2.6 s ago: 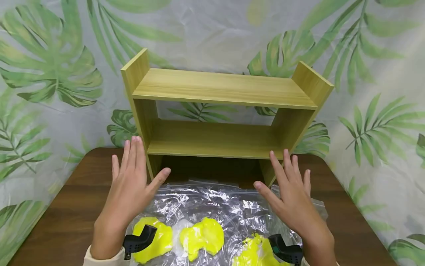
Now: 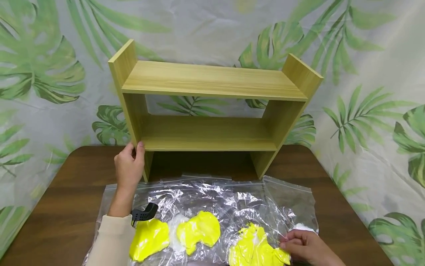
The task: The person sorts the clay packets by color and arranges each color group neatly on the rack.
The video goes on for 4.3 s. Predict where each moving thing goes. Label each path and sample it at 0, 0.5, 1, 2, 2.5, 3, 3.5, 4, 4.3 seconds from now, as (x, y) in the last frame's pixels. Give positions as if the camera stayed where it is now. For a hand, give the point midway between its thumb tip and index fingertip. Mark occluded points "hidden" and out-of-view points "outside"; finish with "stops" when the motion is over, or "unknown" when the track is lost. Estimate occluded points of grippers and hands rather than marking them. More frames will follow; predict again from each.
bag of ragged yellow clay: (256, 247) (259, 245) (261, 245) (257, 246) (263, 240) (263, 217) (269, 186) (274, 150) (281, 117)
right hand: (284, 242) (286, 238) (277, 237) (273, 241) (279, 229) (281, 206) (292, 173) (302, 136) (312, 102)

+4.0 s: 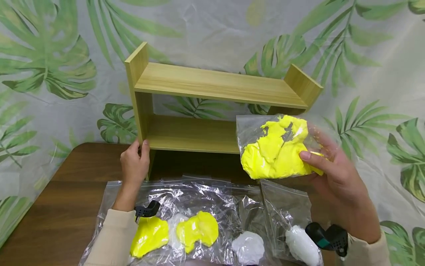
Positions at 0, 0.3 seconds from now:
bag of ragged yellow clay: (279, 149) (286, 118)
right hand: (303, 139) (313, 108)

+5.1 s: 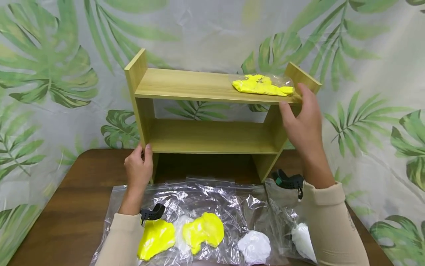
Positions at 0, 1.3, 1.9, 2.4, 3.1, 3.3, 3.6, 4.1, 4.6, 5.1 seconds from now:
bag of arch-shaped yellow clay: (203, 231) (203, 231) (203, 231) (203, 231) (213, 224) (214, 223) (219, 224) (223, 222) (226, 223) (228, 221)
right hand: (293, 92) (246, 202) (239, 214) (235, 222) (237, 214) (235, 215) (234, 216) (240, 216) (240, 209) (242, 207)

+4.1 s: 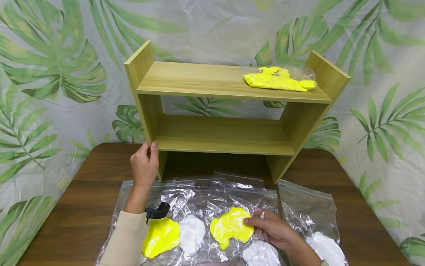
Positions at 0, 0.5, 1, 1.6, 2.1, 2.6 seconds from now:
bag of arch-shaped yellow clay: (231, 226) (234, 226) (237, 224) (240, 220) (242, 220) (244, 211)
right hand: (250, 220) (250, 213) (252, 210) (255, 208) (256, 205) (259, 195)

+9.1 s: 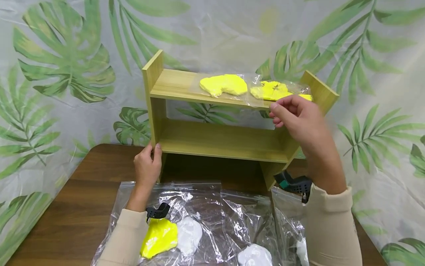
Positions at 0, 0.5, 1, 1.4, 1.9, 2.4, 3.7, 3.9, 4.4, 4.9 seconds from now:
left hand: (163, 148) (163, 148) (161, 150) (162, 151) (162, 149) (162, 150) (152, 176) (146, 193) (138, 222) (137, 225)
right hand: (273, 108) (275, 146) (291, 150) (302, 150) (298, 152) (290, 153) stops

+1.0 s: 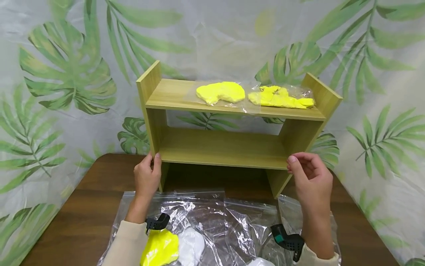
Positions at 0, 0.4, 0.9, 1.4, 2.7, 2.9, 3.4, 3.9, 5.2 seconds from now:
left hand: (161, 159) (161, 159) (162, 158) (162, 158) (151, 185) (146, 202) (139, 232) (138, 234) (135, 232)
right hand: (293, 157) (306, 156) (303, 158) (295, 159) stops

